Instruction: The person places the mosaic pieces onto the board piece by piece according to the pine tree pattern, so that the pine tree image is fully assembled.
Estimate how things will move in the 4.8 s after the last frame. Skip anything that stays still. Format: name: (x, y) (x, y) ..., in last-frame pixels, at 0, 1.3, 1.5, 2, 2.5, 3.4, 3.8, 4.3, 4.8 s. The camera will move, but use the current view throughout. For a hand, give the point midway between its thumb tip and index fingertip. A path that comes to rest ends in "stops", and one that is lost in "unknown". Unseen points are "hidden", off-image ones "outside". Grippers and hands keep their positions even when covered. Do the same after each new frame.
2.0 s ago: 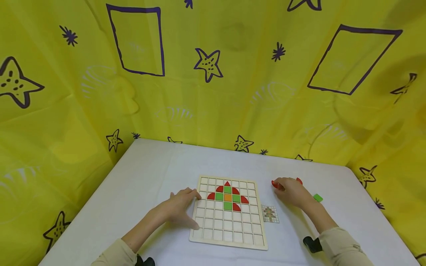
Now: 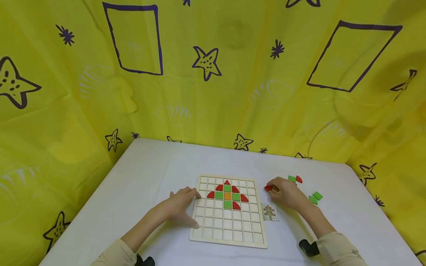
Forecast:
red quarter-circle mosaic tile: (268, 188) (223, 203) (220, 204) stops
right hand: (272, 191) (227, 206) (224, 206) (223, 209) (233, 212) (270, 212) (289, 213) (310, 214) (317, 213)

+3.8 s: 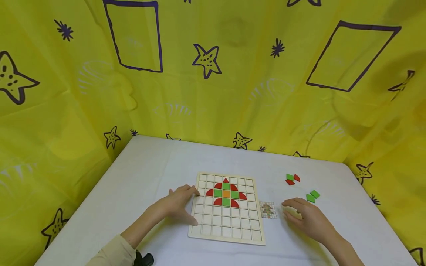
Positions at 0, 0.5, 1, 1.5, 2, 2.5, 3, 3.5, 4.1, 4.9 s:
orange square mosaic tile: (311, 209) (311, 209) (311, 208) (310, 208) (303, 206) (283, 202) (262, 202) (241, 207) (227, 211) (226, 212)
right hand: (287, 211) (308, 212) (315, 211) (314, 212) (307, 210) (288, 207) (267, 206) (246, 212) (230, 215) (238, 216)

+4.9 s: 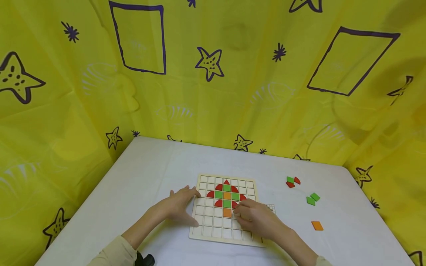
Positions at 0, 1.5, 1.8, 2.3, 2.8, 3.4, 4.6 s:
green square mosaic tile: (311, 201) hidden hidden (311, 201) (311, 201) (303, 204) (266, 206)
right hand: (239, 218) (298, 211) (306, 206) (311, 203) (312, 205) (304, 207) (267, 209)

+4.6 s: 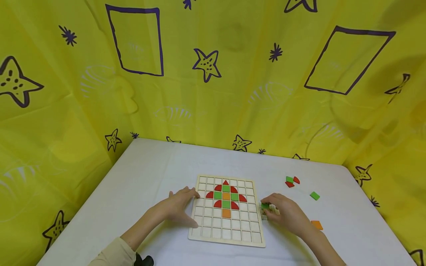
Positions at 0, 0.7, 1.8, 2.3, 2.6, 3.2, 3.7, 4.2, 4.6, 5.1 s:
green square mosaic tile: (265, 206) (241, 215) (234, 214) stops
right hand: (266, 209) (243, 219) (239, 221) (260, 216) (275, 213) (296, 207) (311, 203) (318, 199) (318, 199) (315, 202)

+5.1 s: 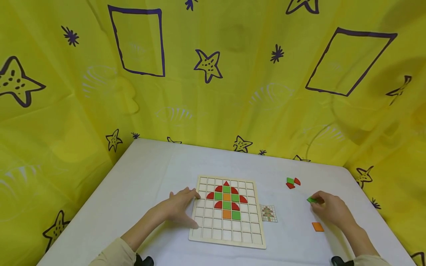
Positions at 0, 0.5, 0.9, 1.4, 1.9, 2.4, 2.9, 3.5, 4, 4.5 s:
green square mosaic tile: (311, 200) (295, 204) (283, 206) (268, 208) (252, 209) (235, 210) (221, 214) stops
right hand: (316, 204) (299, 207) (287, 210) (272, 212) (257, 212) (239, 214) (226, 218) (220, 219) (227, 223) (251, 220)

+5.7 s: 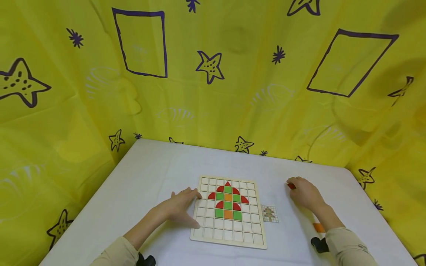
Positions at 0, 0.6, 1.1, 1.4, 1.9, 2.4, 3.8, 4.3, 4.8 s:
green square mosaic tile: hidden (290, 181) (285, 185) (284, 192) (282, 200) (276, 203) (231, 224) stops
right hand: (294, 188) (293, 185) (287, 189) (287, 195) (287, 205) (280, 206) (235, 228) (230, 232) (238, 234)

